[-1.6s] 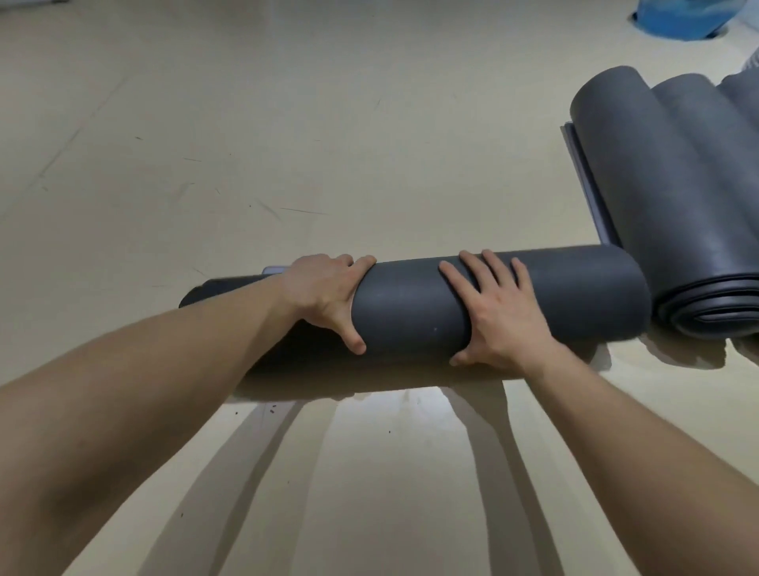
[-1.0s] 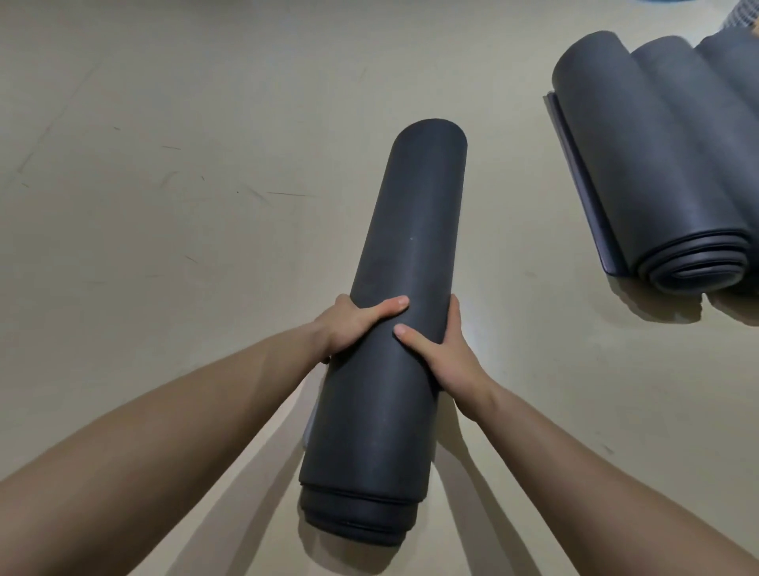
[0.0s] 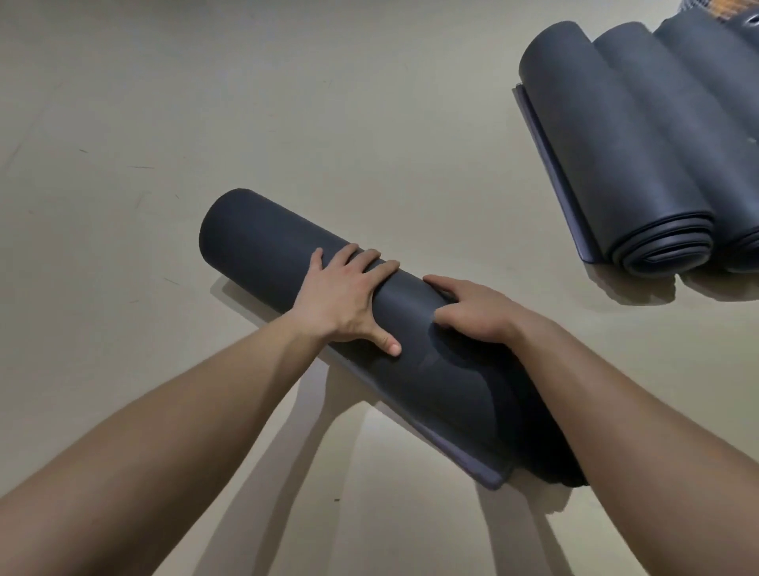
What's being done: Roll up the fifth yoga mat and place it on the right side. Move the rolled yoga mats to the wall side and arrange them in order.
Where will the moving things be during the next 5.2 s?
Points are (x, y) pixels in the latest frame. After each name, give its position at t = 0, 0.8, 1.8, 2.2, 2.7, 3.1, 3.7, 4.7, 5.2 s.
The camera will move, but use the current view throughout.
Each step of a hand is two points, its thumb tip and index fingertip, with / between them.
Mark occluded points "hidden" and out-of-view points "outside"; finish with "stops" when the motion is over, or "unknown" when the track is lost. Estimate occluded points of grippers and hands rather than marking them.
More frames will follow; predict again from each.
rolled dark gray yoga mat: (397, 327) (461, 347) (439, 356) (443, 345) (440, 345) (431, 372) (438, 365) hidden hidden
left hand: (405, 349)/(396, 259) (377, 300)/(337, 282) (267, 300)/(195, 326) (349, 314)/(321, 278) (431, 393)/(333, 392) (379, 360)/(349, 369) (443, 326)/(381, 342) unknown
right hand: (438, 320)/(415, 283) (639, 310)/(707, 327) (649, 332)/(681, 358) (552, 309)/(566, 296) (446, 366)/(471, 298) (413, 381)/(464, 334) (437, 364)/(446, 342) unknown

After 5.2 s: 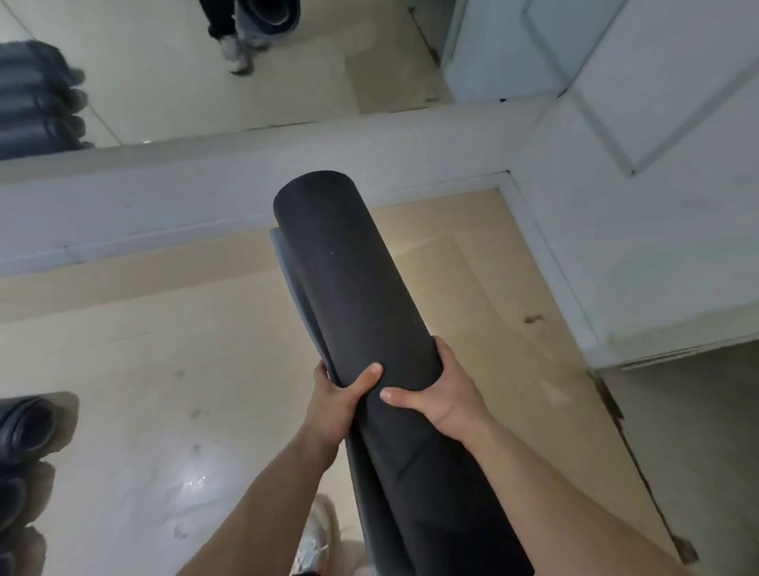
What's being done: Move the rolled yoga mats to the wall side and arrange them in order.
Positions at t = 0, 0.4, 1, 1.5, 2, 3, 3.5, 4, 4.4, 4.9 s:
rolled dark gray yoga mat: (389, 371) (503, 293) (524, 271) (522, 260) (527, 256) (527, 256) hidden hidden hidden hidden
left hand: (381, 367)/(347, 354) (518, 270)/(475, 267) (532, 254)/(498, 253) (523, 252)/(508, 257) (504, 248)/(487, 250) (328, 358)/(306, 350) outside outside outside outside
right hand: (378, 394)/(416, 341) (513, 286)/(537, 267) (528, 265)/(542, 253) (520, 270)/(547, 250) (536, 250)/(547, 234) (370, 328)/(363, 301) outside outside outside outside

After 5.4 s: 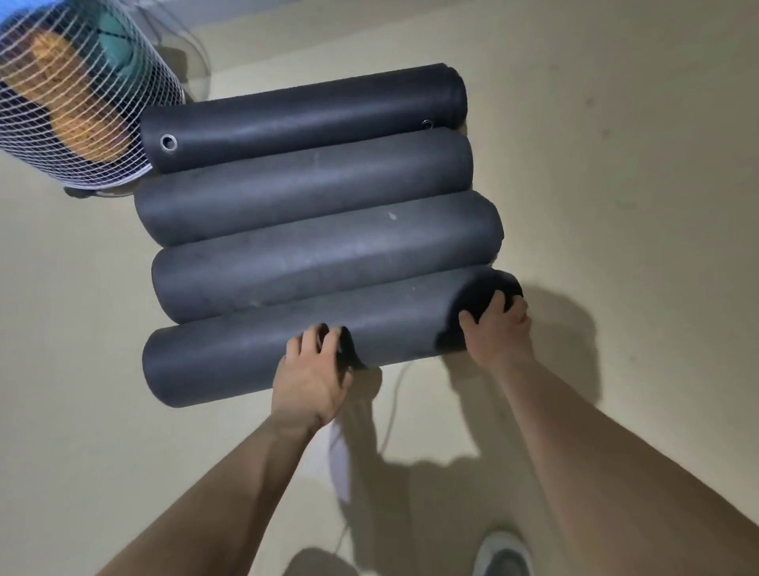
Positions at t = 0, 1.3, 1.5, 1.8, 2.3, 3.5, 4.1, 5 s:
rolled dark gray yoga mat: (334, 336) (332, 341) (335, 342) (337, 340) (342, 338) (261, 446) (213, 445) outside
left hand: (346, 368)/(334, 331) (199, 338)/(144, 364) (192, 341)/(142, 366) (190, 344)/(150, 372) (237, 354)/(228, 403) (214, 426)/(233, 432) (174, 382)/(166, 393) outside
right hand: (464, 313)/(503, 295) (449, 289)/(495, 291) (453, 289)/(496, 292) (446, 292)/(496, 287) (337, 359)/(361, 292) (240, 481)/(262, 412) (178, 519)/(259, 376) outside

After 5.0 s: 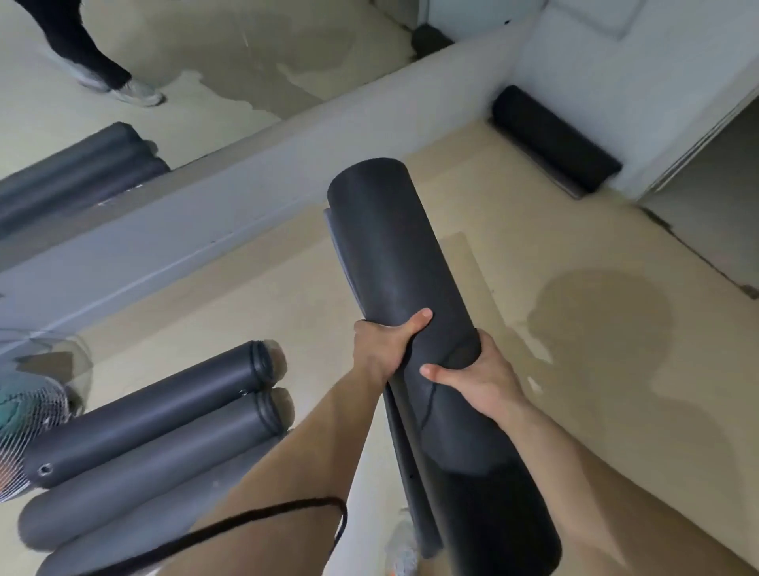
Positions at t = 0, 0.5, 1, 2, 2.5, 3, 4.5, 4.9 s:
rolled dark gray yoga mat: (434, 362) (527, 208) (532, 148) (521, 149) stops
left hand: (432, 310)/(401, 319) (538, 160)/(501, 184) (534, 108)/(505, 141) (521, 134)/(504, 150) (498, 107)/(478, 111) (431, 191)/(402, 204) outside (135, 550)/(116, 542)
right hand: (421, 369)/(456, 331) (527, 196)/(547, 187) (530, 138)/(543, 136) (525, 150)/(537, 130) (524, 90)/(522, 80) (442, 160)/(424, 153) (184, 535)/(205, 498) (252, 487)/(284, 466)

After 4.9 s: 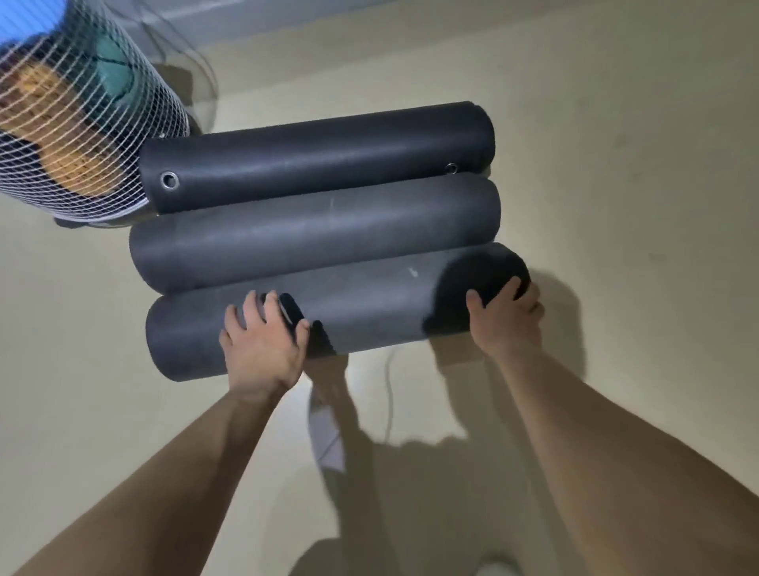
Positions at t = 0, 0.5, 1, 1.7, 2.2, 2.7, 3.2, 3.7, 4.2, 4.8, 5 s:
rolled dark gray yoga mat: (340, 309) (346, 311) (332, 319) (346, 312) (303, 382) (261, 427) (342, 331) outside outside outside outside
left hand: (298, 320)/(265, 302) (189, 305)/(146, 327) (213, 309)/(145, 338) (273, 343)/(198, 335) (217, 378)/(260, 393) (202, 408)/(201, 422) (266, 100)/(203, 233) unknown
right hand: (473, 291)/(521, 279) (493, 266)/(531, 274) (475, 275)/(513, 285) (351, 355)/(360, 270) (289, 408)/(327, 355) (232, 494)/(274, 409) (351, 549)/(430, 286) unknown

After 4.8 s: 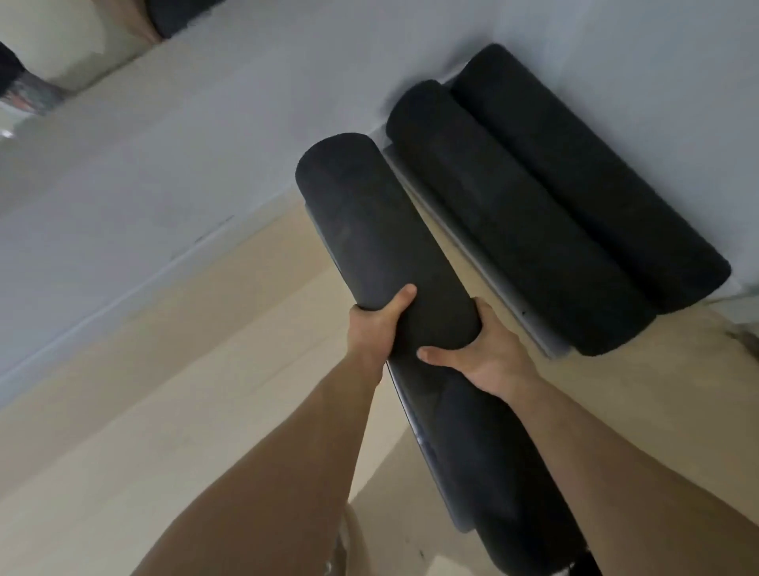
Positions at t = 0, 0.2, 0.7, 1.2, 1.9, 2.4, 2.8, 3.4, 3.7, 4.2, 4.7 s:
rolled dark gray yoga mat: (432, 344) (442, 292) (446, 256) (416, 242) stops
left hand: (419, 284)/(390, 299) (428, 252)/(408, 271) (449, 231)/(415, 253) (384, 317)/(340, 307) outside unknown
right hand: (413, 351)/(462, 303) (429, 304)/(466, 252) (441, 286)/(475, 227) (449, 300)/(466, 243) outside unknown

